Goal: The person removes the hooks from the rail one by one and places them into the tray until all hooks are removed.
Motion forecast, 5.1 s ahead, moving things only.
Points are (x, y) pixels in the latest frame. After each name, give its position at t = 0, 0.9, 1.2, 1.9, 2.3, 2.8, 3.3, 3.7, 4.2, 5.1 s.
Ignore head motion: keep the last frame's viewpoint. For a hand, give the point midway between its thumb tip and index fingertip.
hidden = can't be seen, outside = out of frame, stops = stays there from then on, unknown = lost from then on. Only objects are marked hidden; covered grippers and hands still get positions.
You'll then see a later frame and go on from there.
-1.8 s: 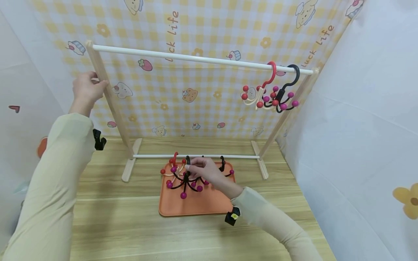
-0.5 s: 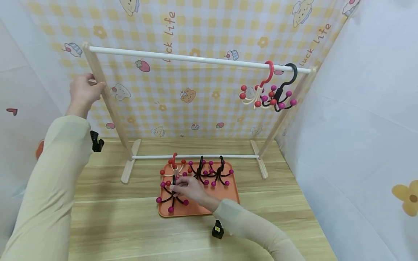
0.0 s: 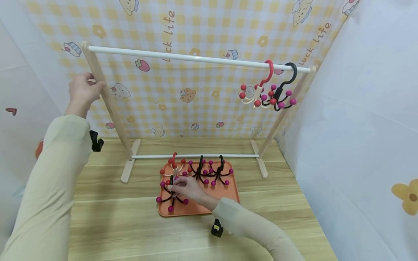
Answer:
cream multi-prong hook with red top and red balls: (258, 91) (258, 91) (258, 91) (258, 91) (258, 91) (257, 91) (257, 92) (257, 89) (253, 94) (237, 126)
right hand: (167, 187) (208, 129) (225, 108) (273, 74) (269, 73) (267, 70) (266, 70) (268, 64) (263, 68) (241, 105)

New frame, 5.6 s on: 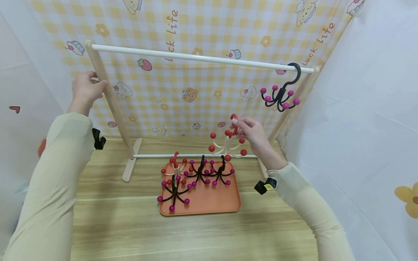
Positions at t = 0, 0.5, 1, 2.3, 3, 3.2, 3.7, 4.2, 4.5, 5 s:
cream multi-prong hook with red top and red balls: (228, 143) (218, 160) (206, 176) (200, 193) stops
right hand: (232, 123) (218, 143) (206, 164) (198, 185) (198, 185) (205, 174) (232, 126) (262, 92) (287, 78) (301, 77)

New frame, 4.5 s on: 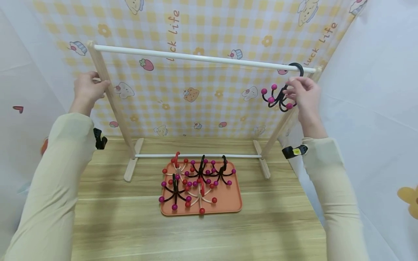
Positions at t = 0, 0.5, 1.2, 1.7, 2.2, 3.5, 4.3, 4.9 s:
black multi-prong hook with magenta balls: (281, 94) (281, 94) (284, 94) (285, 90) (282, 101) (252, 149) (238, 176) (228, 187)
right hand: (288, 78) (303, 77) (293, 74) (297, 68) (294, 77) (259, 130) (241, 161) (230, 177)

